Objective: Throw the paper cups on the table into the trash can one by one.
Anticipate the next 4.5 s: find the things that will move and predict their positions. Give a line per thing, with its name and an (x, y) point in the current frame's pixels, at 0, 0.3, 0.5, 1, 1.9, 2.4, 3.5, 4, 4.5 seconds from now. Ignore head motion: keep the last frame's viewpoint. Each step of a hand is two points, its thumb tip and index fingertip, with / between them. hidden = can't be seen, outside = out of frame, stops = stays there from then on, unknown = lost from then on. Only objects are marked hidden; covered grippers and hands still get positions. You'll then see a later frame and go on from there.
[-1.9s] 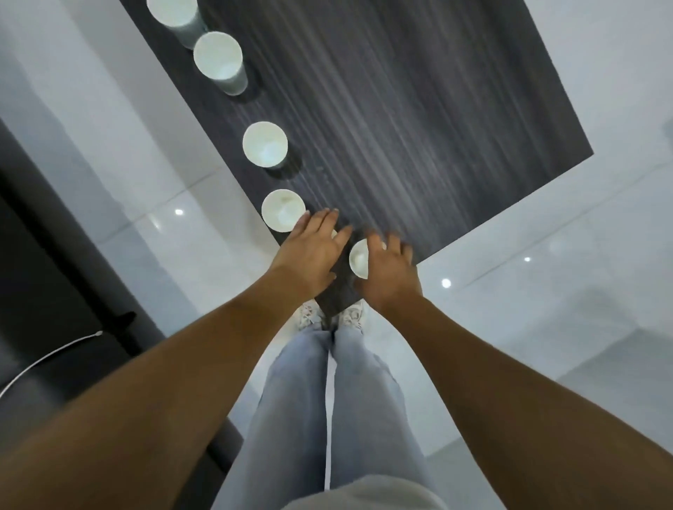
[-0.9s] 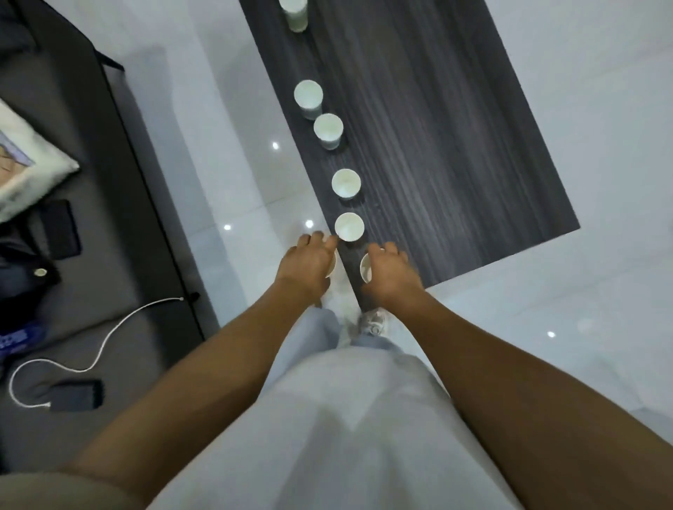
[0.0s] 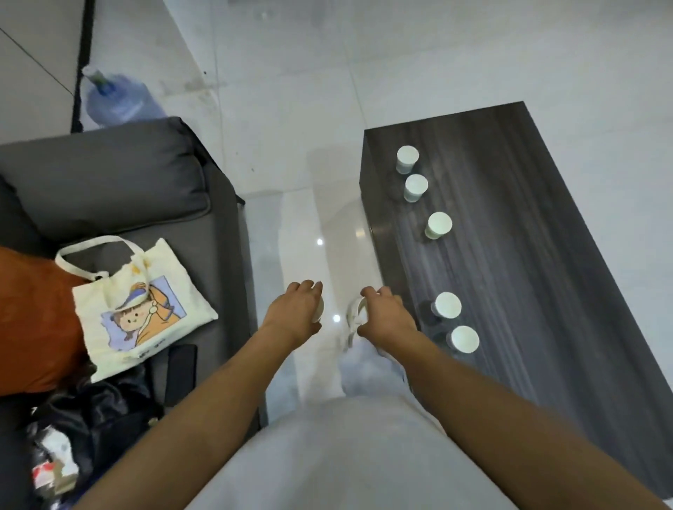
white paper cup: (317, 308) (328, 183) (331, 128) (329, 6) outside outside outside outside outside
white paper cup: (364, 310) (375, 181) (376, 122) (365, 8) outside outside outside outside outside
left hand: (320, 318)/(319, 276) (332, 184)/(330, 152) (335, 126)/(333, 98) (329, 0)/outside outside outside outside outside outside
right hand: (361, 328)/(364, 292) (371, 197)/(376, 176) (371, 143)/(376, 123) (357, 27)/(369, 16) outside outside outside outside outside

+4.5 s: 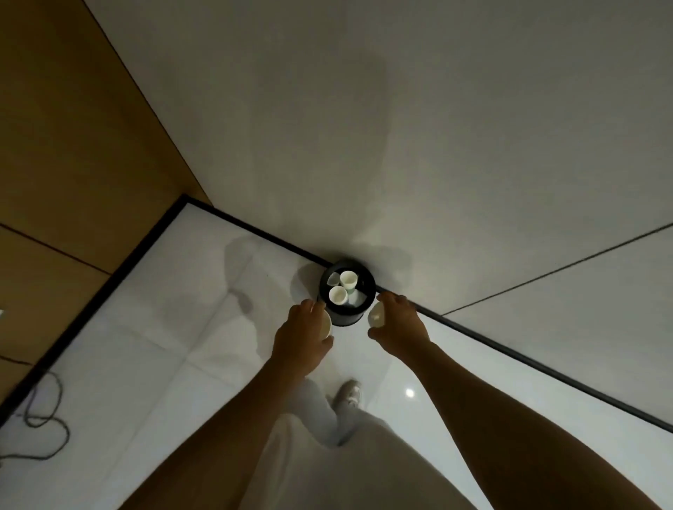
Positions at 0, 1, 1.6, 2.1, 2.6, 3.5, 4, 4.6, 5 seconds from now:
white paper cup: (323, 324) (338, 269) (343, 282) (342, 287) (339, 287) (361, 316) hidden hidden hidden
white paper cup: (377, 315) (360, 258) (352, 269) (348, 276) (347, 281) (372, 301) hidden hidden hidden
left hand: (335, 332)/(323, 298) (347, 277)/(330, 268) (348, 292)/(335, 280) (348, 298)/(336, 288) (351, 300)/(335, 286) (355, 409)/(322, 411) outside outside unknown
right hand: (369, 330)/(380, 295) (359, 273)/(356, 254) (348, 281)/(343, 265) (348, 288)/(340, 273) (350, 292)/(339, 276) (352, 375)/(320, 367) outside outside unknown

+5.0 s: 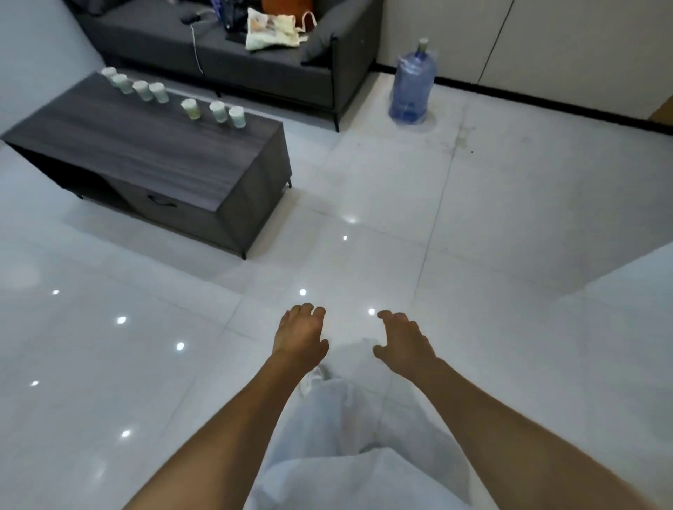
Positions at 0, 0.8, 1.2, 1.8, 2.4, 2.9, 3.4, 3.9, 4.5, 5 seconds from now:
white paper cup: (238, 117) (238, 117) (238, 117) (238, 117) (238, 117) (238, 117) (241, 117) (243, 98) (274, 91) (331, 139)
white paper cup: (219, 111) (219, 111) (219, 111) (219, 111) (219, 111) (219, 111) (229, 115) (237, 95) (253, 90) (304, 136)
left hand: (326, 334)/(322, 306) (264, 139)/(257, 128) (265, 89)/(255, 82) (225, 55)/(217, 55) (212, 66)/(202, 74) (229, 89)/(220, 98) (245, 113)/(233, 117) (244, 92)/(235, 101) (274, 84)/(266, 96) (330, 130)/(327, 146)
right hand: (375, 345)/(380, 313) (303, 136)/(304, 121) (300, 80)/(298, 70) (249, 45)/(243, 39) (216, 52)/(205, 54) (218, 81)/(203, 87) (234, 109)/(221, 117) (242, 90)/(228, 98) (258, 82)/(246, 94) (308, 126)/(299, 143)

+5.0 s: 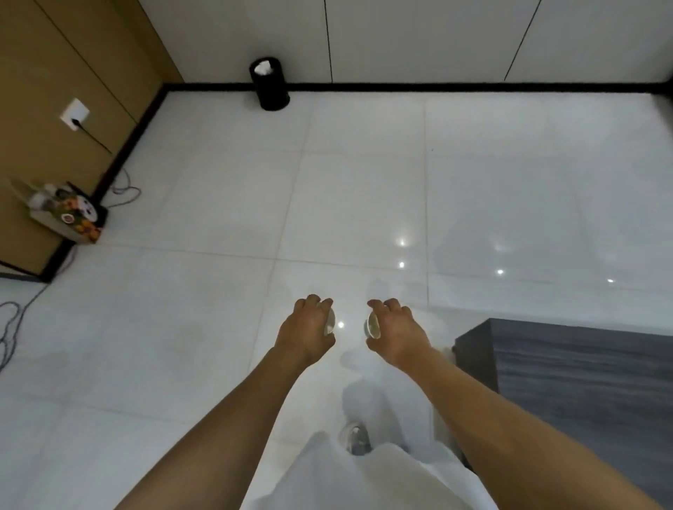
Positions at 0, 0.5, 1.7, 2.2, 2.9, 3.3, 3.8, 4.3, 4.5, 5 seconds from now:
white paper cup: (328, 321) (283, 195) (251, 14) outside outside outside (251, 39) (257, 56) stops
white paper cup: (373, 325) (320, 194) (279, 15) outside outside outside (259, 34) (263, 59) stops
left hand: (332, 330)/(328, 296) (287, 199)/(281, 181) (255, 20)/(251, 13) outside outside (249, 3)/(239, 6) (257, 45)/(248, 48) (264, 60)/(256, 63) (264, 63)/(256, 65) (267, 65)/(256, 66)
right hand: (371, 338)/(370, 300) (319, 206)/(317, 182) (281, 22)/(278, 14) outside outside outside (262, 40)/(256, 39) (266, 65)/(261, 64) stops

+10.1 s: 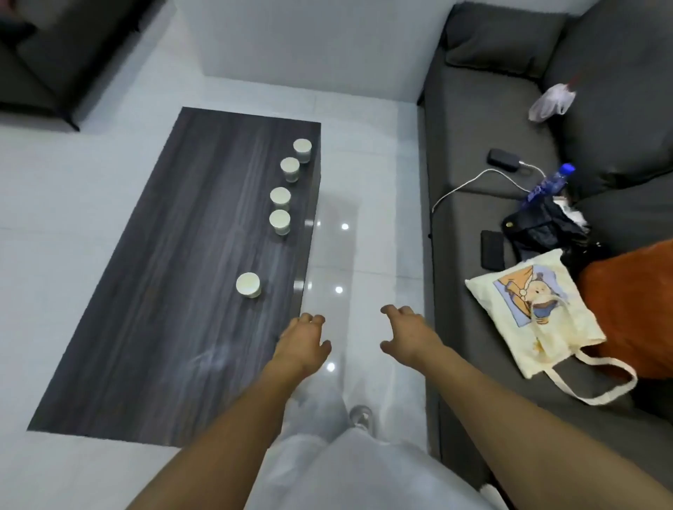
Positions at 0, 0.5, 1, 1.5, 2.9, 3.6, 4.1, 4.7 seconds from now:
greenish paper cup: (248, 285) (248, 285) (248, 285) (252, 287) (258, 448) outside outside outside
white paper cup: (280, 222) (280, 222) (280, 222) (282, 228) (220, 391) outside outside outside
left hand: (328, 337)/(320, 315) (277, 259)/(268, 257) (255, 261)/(240, 260) (267, 281)/(243, 277) (268, 437)/(229, 459) outside outside outside
right hand: (386, 340)/(384, 306) (322, 236)/(313, 216) (289, 215)/(276, 203) (285, 235)/(271, 224) (222, 383)/(196, 406) outside outside outside

